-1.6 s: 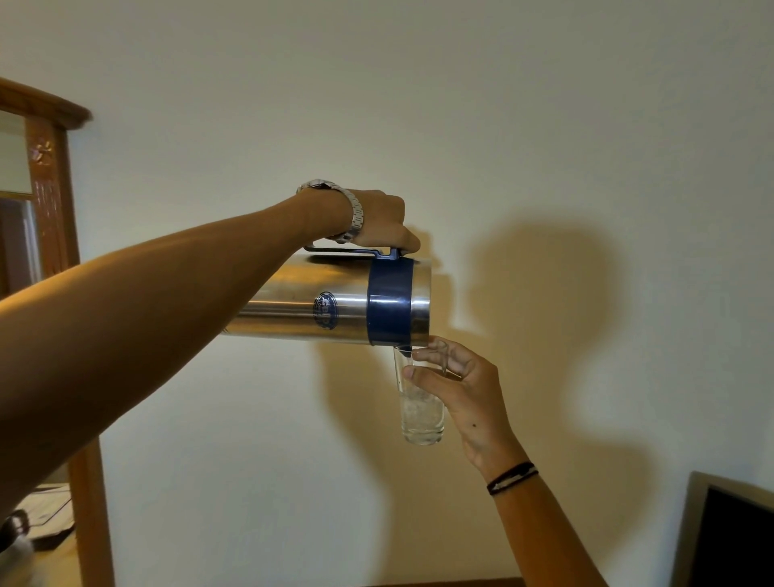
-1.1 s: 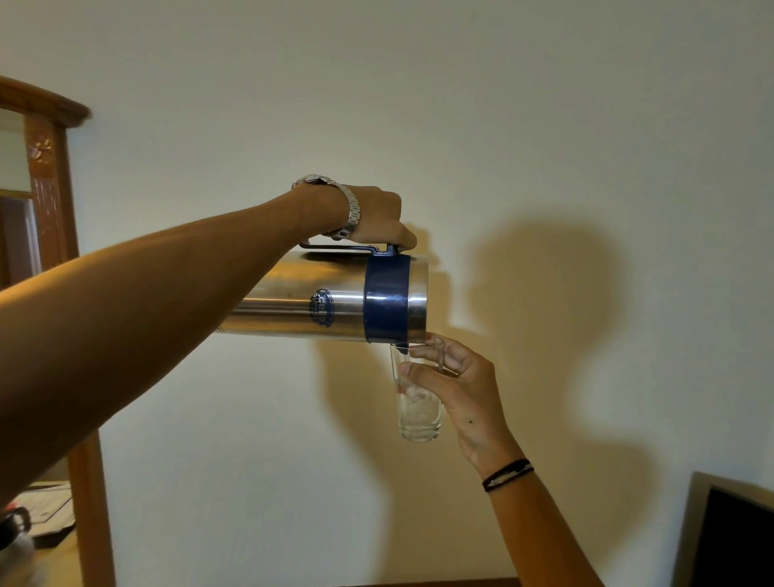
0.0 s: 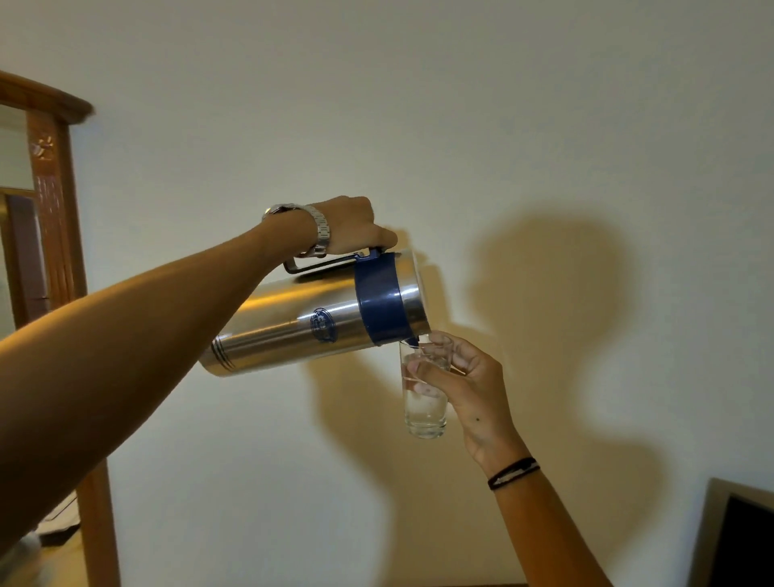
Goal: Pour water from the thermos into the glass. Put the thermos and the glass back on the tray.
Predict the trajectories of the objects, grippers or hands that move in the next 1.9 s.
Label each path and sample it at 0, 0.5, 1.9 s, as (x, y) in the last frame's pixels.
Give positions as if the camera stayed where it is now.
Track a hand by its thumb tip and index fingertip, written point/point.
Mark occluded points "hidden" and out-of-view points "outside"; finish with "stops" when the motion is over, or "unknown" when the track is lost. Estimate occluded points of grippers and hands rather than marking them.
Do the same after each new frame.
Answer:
steel thermos with blue band and handle: (317, 315) (317, 379) outside
clear drinking glass: (427, 386) (424, 370) outside
left hand: (388, 239)/(355, 239) (293, 286)/(279, 301) outside
right hand: (410, 367)/(427, 336) (412, 352)/(429, 324) outside

